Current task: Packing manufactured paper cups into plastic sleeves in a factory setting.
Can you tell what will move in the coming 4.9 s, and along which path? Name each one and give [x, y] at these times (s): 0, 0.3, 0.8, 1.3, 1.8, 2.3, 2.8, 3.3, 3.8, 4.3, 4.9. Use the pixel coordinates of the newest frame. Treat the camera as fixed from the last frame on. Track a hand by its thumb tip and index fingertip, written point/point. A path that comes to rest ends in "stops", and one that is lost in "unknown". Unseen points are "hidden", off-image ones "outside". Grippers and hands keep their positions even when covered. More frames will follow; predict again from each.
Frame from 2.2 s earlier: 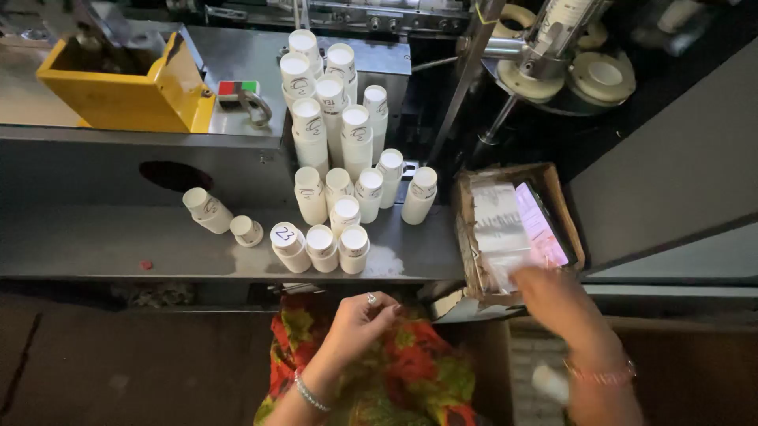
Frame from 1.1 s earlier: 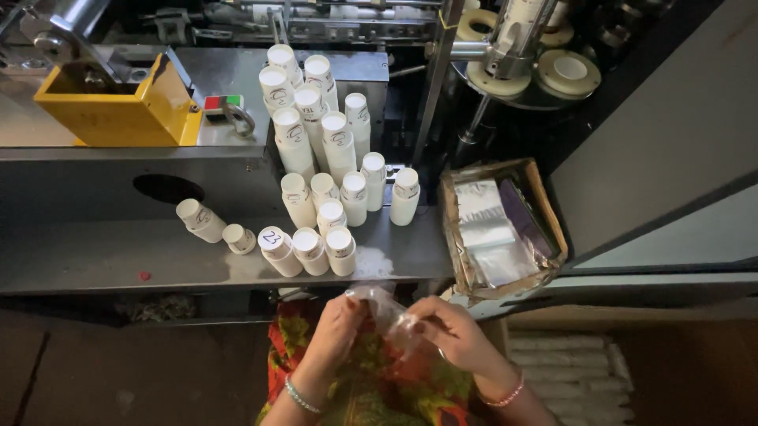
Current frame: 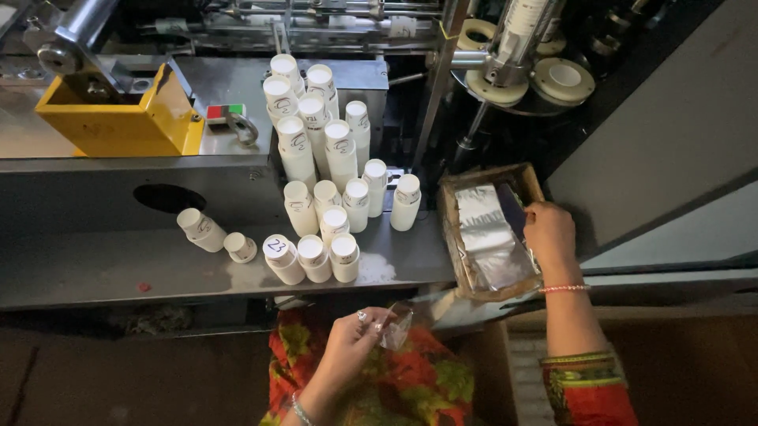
smartphone: [514, 213] [514, 213] [526, 211] [524, 229] stops
clear plastic sleeve: [396, 328] [391, 329] [386, 333] [386, 334] [386, 336] [387, 336] [387, 338] [390, 339] [397, 344] [373, 347] [377, 340]
left hand: [382, 326]/[392, 318] [377, 326]/[391, 321] [371, 327]/[382, 322] [373, 328]/[385, 323] [373, 330]/[385, 322] [374, 332]/[386, 325] [373, 333]/[385, 327] [375, 331]/[386, 325] [381, 336]/[390, 332] [347, 315]/[351, 312] [364, 330]/[371, 329]
right hand: [530, 210]/[527, 207] [528, 212]/[530, 207] [550, 201]/[553, 197] [544, 219]/[549, 214] [545, 219]/[546, 213] [538, 219]/[540, 212] [544, 222]/[546, 216] [539, 216]/[540, 211] [432, 311]/[426, 282] [391, 327]/[394, 328] [398, 203]/[408, 188]

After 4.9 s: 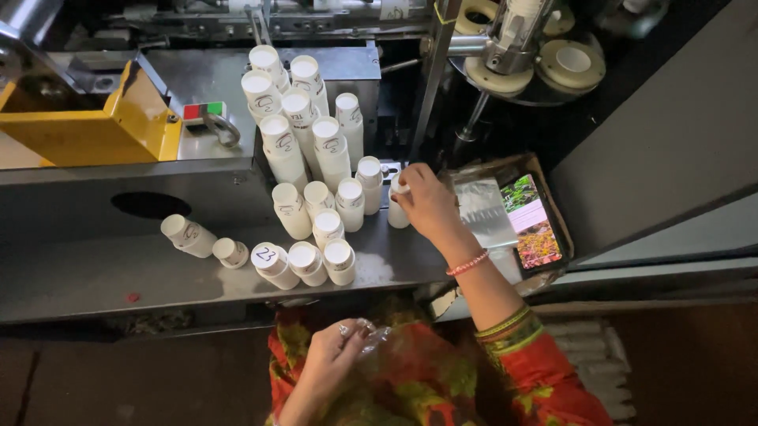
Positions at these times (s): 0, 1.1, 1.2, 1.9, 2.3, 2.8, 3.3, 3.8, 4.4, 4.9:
clear plastic sleeve: [375, 340] [383, 381] [390, 372] [398, 267] [385, 352] [391, 383] hidden hidden hidden hidden
short stack of paper cups: [399, 204] [374, 263] [374, 263] [382, 264] [384, 345] [391, 381] hidden hidden hidden hidden
clear plastic sleeve: hidden hidden hidden hidden hidden hidden [480, 223] [472, 228] [379, 338] [384, 358]
left hand: [362, 331]/[369, 329] [361, 337]/[368, 328] [362, 348]/[369, 345] [361, 277]/[365, 274] [367, 297]/[369, 288] [416, 352]/[413, 340] [382, 322]/[385, 323] [370, 315]/[374, 314] [359, 303]/[362, 303] [371, 335]/[373, 333]
right hand: [393, 197]/[404, 181] [391, 333]/[395, 339] [387, 333]/[391, 337] [388, 235]/[389, 234] [384, 290]/[382, 288] [405, 383]/[416, 357] [493, 242]/[493, 240] [474, 225]/[473, 217] [390, 282]/[390, 280] [342, 206]/[347, 196]

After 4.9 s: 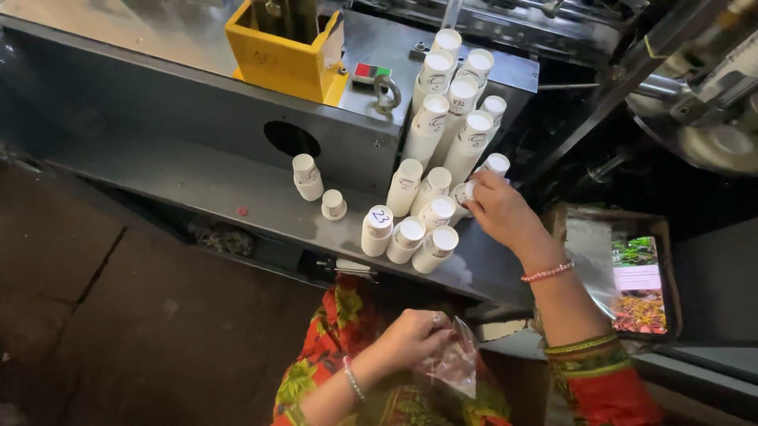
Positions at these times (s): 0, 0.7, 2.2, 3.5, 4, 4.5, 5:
short stack of paper cups: [463, 199] [462, 265] [454, 343] hidden hidden hidden hidden
clear plastic sleeve: hidden hidden [576, 278] [597, 251] [523, 340] [467, 361] [451, 367]
short stack of paper cups: [493, 169] [493, 169] [493, 169] [493, 169] [493, 169] [478, 192] [460, 265]
left hand: [448, 332]/[448, 331] [450, 334]/[468, 314] [450, 280]/[453, 274] [451, 320]/[452, 319] [484, 305]/[493, 299] [462, 333]/[451, 332] [448, 349]/[458, 344]
right hand: [468, 203]/[477, 196] [463, 351]/[453, 325] [475, 289]/[473, 286] [577, 269]/[580, 264] [533, 348]/[535, 341] [491, 187]/[505, 174] [476, 278]/[486, 260]

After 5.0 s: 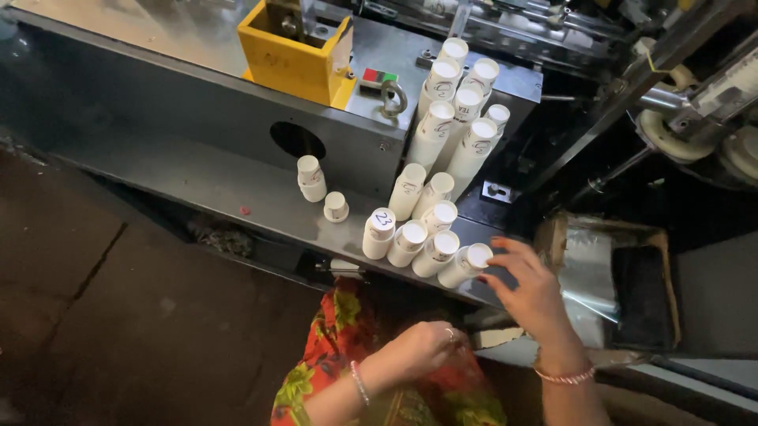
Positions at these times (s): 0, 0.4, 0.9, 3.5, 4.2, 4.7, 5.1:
clear plastic sleeve: [456, 364] [477, 342] [512, 345] hidden hidden hidden hidden
clear plastic sleeve: hidden hidden [585, 276] [597, 245] [458, 318] [438, 341] [444, 329]
short stack of paper cups: [439, 218] [439, 218] [439, 218] [439, 218] [439, 218] [442, 213] [470, 236]
left hand: [453, 348]/[462, 343] [456, 319]/[467, 303] [484, 374]/[471, 370] [495, 394]/[504, 380] [435, 281]/[439, 286] [444, 324]/[436, 325] [447, 311]/[447, 307]
right hand: [482, 278]/[492, 260] [485, 340]/[485, 342] [474, 295]/[477, 300] [592, 253]/[597, 248] [483, 310]/[483, 311] [451, 211]/[459, 201] [485, 235]/[489, 229]

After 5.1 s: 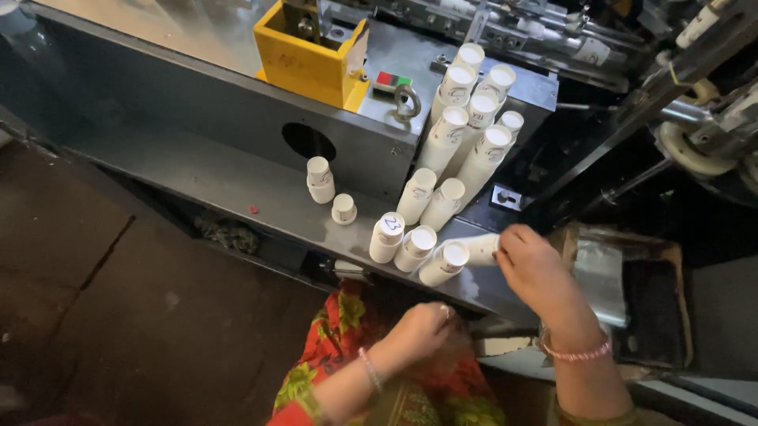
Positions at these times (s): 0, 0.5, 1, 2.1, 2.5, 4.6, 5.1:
clear plastic sleeve: [450, 343] [440, 313] [473, 367] [489, 285] [466, 364] hidden hidden
short stack of paper cups: [478, 250] [469, 279] [467, 274] [469, 278] [467, 362] hidden hidden
long stack of paper cups: hidden hidden hidden hidden hidden outside [486, 257]
left hand: [453, 325]/[453, 321] [437, 296]/[434, 296] [464, 345]/[484, 326] [439, 291]/[443, 288] [452, 301]/[457, 295] [423, 238]/[431, 242] [416, 280]/[403, 261]
right hand: [494, 251]/[499, 244] [480, 277]/[488, 270] [476, 348]/[470, 319] [479, 267]/[476, 267] [473, 308]/[471, 303] outside [550, 268]/[551, 241]

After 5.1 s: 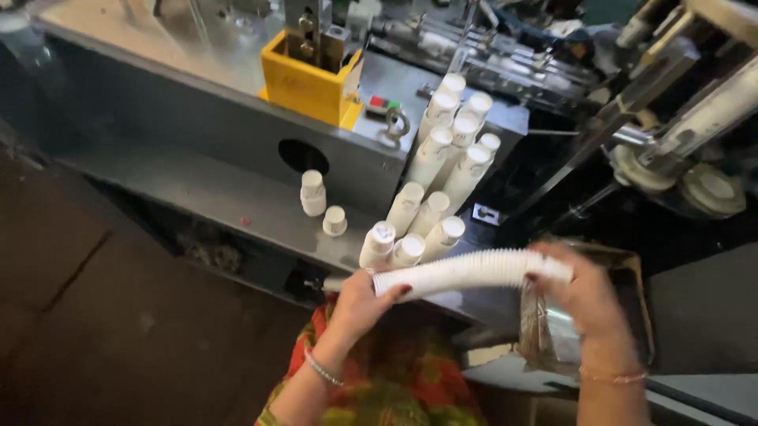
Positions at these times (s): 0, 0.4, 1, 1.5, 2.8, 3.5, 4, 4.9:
long stack of paper cups: [471, 269] [470, 279] [466, 273] [459, 274] [433, 272] stops
clear plastic sleeve: hidden hidden hidden hidden hidden hidden [571, 297] [510, 354]
left hand: [406, 288]/[393, 271] [437, 307]/[424, 280] [403, 300]/[411, 285] [407, 303]/[422, 283] [429, 316]/[445, 298] [424, 328]/[444, 309] [416, 330]/[428, 314] [466, 325]/[467, 311]
right hand: [528, 279]/[529, 255] [476, 294]/[474, 255] [442, 290]/[463, 270] [433, 285]/[452, 267] [469, 316]/[474, 273] [488, 176]/[511, 153] [550, 212]/[558, 195] [535, 345]/[529, 349]

